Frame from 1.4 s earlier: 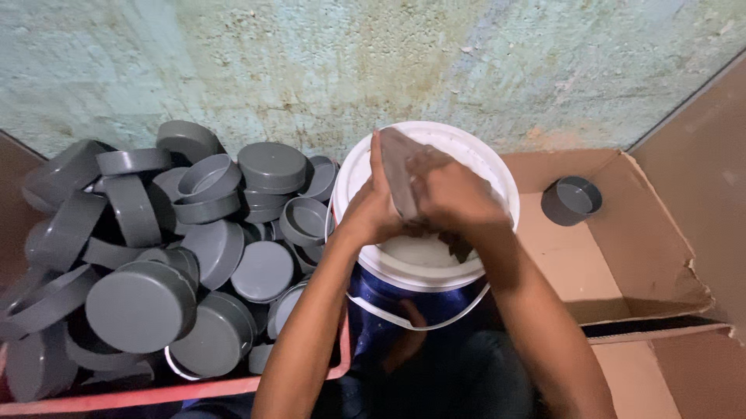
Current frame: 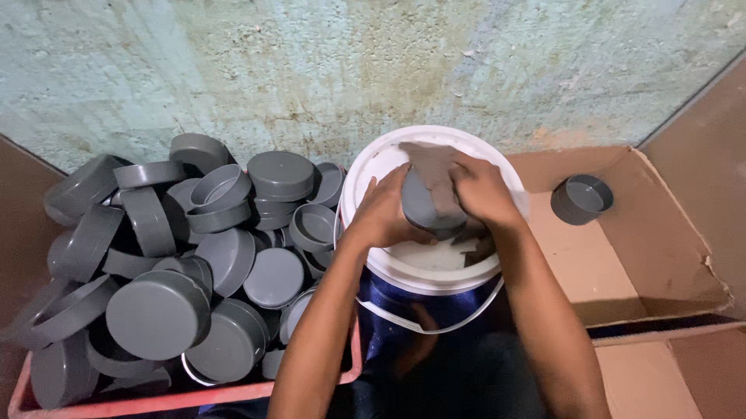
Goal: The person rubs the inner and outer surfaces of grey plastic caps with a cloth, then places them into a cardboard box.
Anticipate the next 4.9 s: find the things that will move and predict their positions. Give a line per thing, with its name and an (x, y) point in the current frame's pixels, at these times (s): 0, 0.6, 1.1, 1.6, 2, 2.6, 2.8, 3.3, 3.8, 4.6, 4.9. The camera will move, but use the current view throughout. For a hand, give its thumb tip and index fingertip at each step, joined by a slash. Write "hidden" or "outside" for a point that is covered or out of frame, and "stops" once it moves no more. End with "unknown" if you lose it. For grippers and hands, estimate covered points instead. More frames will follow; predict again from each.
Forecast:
brown cloth: (441, 180) (441, 176) (449, 188) (462, 199) (445, 180) (437, 181) (456, 195) (442, 178) (453, 191) (448, 176) (467, 212)
right hand: (457, 165)/(442, 165) (454, 161)/(448, 157) (467, 176)/(460, 172) (472, 192)/(474, 185) (461, 168)/(454, 163) (448, 161)/(434, 157) (466, 187)/(468, 181) (457, 166)/(450, 181) (465, 182)/(463, 173) (459, 167)/(456, 157) (471, 201)/(472, 190)

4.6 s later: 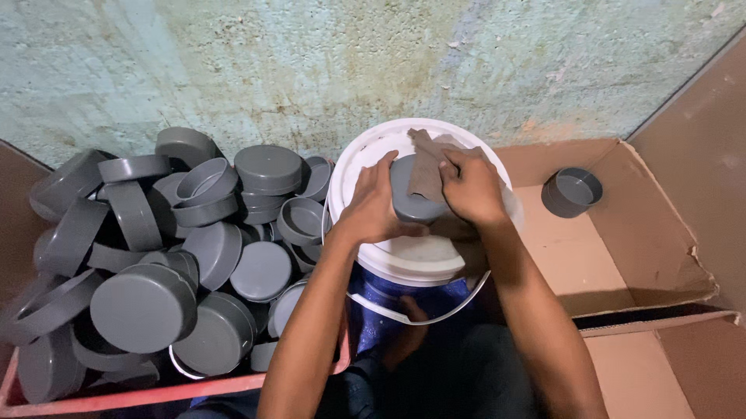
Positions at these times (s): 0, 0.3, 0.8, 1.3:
brown cloth: (434, 170) (452, 205) (445, 193) (434, 178)
right hand: (444, 160)/(441, 151) (455, 194)/(457, 183) (455, 183)/(457, 188) (445, 166)/(438, 173)

